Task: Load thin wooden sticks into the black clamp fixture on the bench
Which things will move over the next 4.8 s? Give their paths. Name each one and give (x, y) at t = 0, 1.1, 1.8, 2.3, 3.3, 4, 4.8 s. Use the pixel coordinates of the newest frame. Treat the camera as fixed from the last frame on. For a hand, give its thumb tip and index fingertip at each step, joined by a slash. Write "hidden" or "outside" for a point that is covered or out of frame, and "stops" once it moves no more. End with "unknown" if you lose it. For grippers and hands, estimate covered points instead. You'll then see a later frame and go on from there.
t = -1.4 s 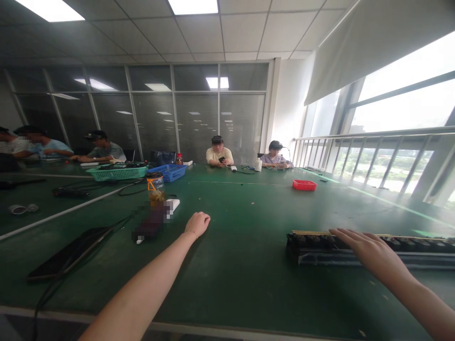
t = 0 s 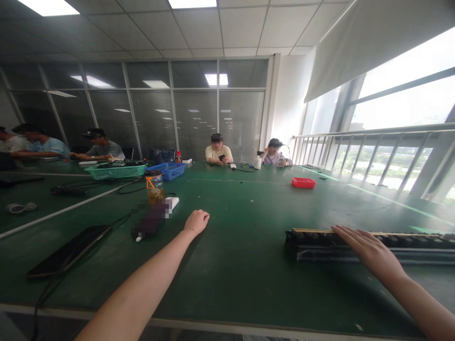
long black clamp fixture: (377, 247) (377, 247) (377, 247) (366, 242) (317, 240) stops
left hand: (209, 216)/(210, 218) (208, 216)/(210, 218) (207, 216)/(209, 218) (207, 216)/(209, 218) (214, 212)/(214, 214) (228, 222)/(225, 223) (228, 204)/(230, 206)
right hand: (356, 244)/(332, 229) (357, 244)/(335, 227) (339, 253)/(342, 246) (312, 244)/(321, 245) (253, 242)/(260, 241) (257, 240)/(257, 238) (257, 240)/(256, 238)

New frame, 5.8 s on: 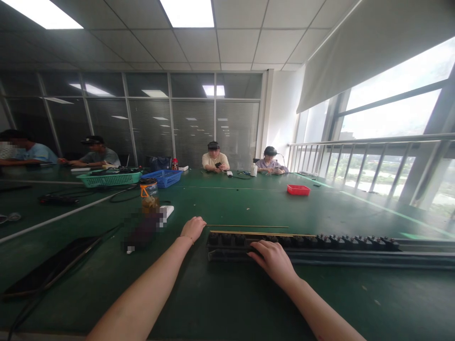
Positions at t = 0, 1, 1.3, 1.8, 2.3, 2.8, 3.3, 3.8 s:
thin wooden stick: hidden (268, 234) (269, 234) (259, 226) (250, 232) (246, 232) (239, 228) (241, 229)
left hand: (204, 225)/(207, 228) (224, 233)/(221, 233) (225, 232)/(221, 233) (219, 221)/(216, 224) (208, 230)/(207, 230) (203, 227)/(202, 229) (202, 226)/(202, 229) (222, 233)/(222, 232)

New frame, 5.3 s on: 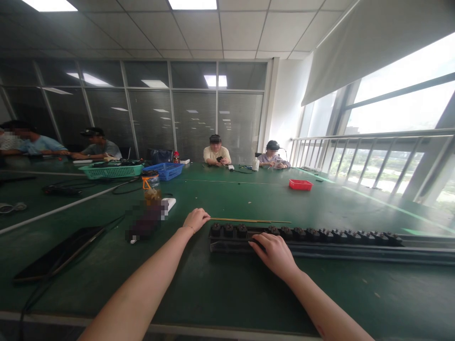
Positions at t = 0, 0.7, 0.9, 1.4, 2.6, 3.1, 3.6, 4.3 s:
long black clamp fixture: (311, 242) (311, 242) (311, 242) (317, 243) (359, 248) stops
bunch of thin wooden sticks: hidden (241, 221) (241, 221) (243, 221) (244, 221) (242, 220) (246, 215) (327, 234)
left hand: (210, 217)/(210, 220) (201, 221)/(202, 218) (202, 220)/(203, 214) (207, 219)/(210, 221) (206, 219)/(209, 221) (206, 220)/(208, 221) (200, 211)/(201, 210) (205, 215)/(204, 221)
right hand: (253, 242)/(252, 241) (255, 243)/(253, 241) (255, 243)/(253, 241) (253, 244)/(256, 243) (295, 219)/(299, 224) unknown

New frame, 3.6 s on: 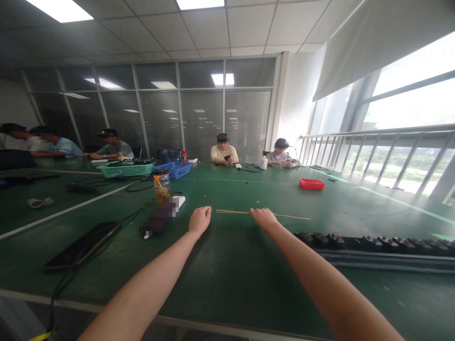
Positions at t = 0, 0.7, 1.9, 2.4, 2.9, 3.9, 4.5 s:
bunch of thin wooden sticks: (257, 214) (346, 236) hidden (353, 236) stops
left hand: (210, 209)/(211, 209) (215, 214)/(214, 220) stops
right hand: (250, 219)/(251, 213) (378, 248)/(348, 234) unknown

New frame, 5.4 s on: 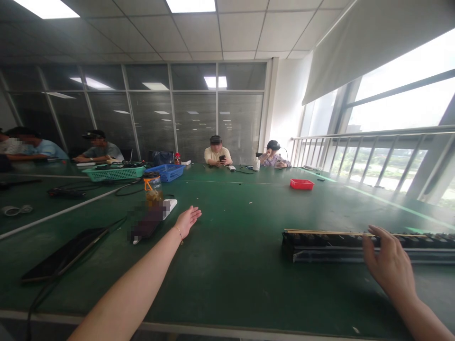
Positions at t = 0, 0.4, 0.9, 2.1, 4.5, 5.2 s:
long black clamp fixture: (373, 248) (373, 248) (377, 249) (354, 245) (337, 245) (340, 244)
dark phone with white power bank: (152, 220) (152, 220) (152, 220) (154, 217) (135, 224) (135, 223)
left hand: (193, 207)/(199, 209) (194, 207)/(200, 209) (198, 209)/(203, 212) (170, 214)/(157, 198) (146, 223)/(131, 205) (153, 212)/(139, 197)
right hand: (364, 240)/(368, 226) (358, 247)/(358, 243) (332, 256)/(335, 247) (300, 252)/(304, 247) (284, 249)/(290, 246) (285, 249)/(292, 247)

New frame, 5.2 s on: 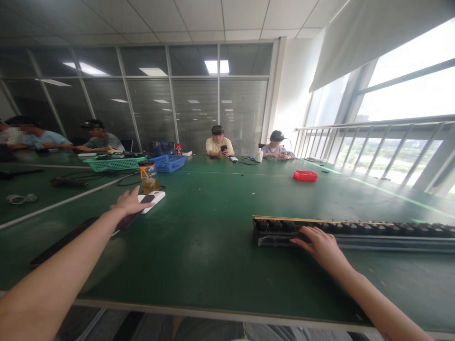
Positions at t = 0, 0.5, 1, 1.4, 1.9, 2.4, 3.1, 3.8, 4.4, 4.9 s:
long black clamp fixture: (353, 235) (334, 235) (317, 234) stops
thin wooden stick: hidden hidden hidden hidden hidden hidden (270, 217) (255, 203) (251, 208) (253, 208)
left hand: (155, 200)/(139, 185) (230, 203)/(232, 209) (223, 205)/(222, 216) (224, 207)/(223, 217) (218, 207)/(218, 209) (223, 215)/(223, 216) (224, 216)/(224, 216) (213, 202)/(215, 205) (208, 208)/(213, 210) (227, 208)/(225, 209)
right hand: (294, 239)/(300, 237) (267, 238)/(274, 237) (251, 238)/(255, 234) (262, 236)/(256, 232) (265, 230)/(261, 229) (257, 237)/(254, 230) stops

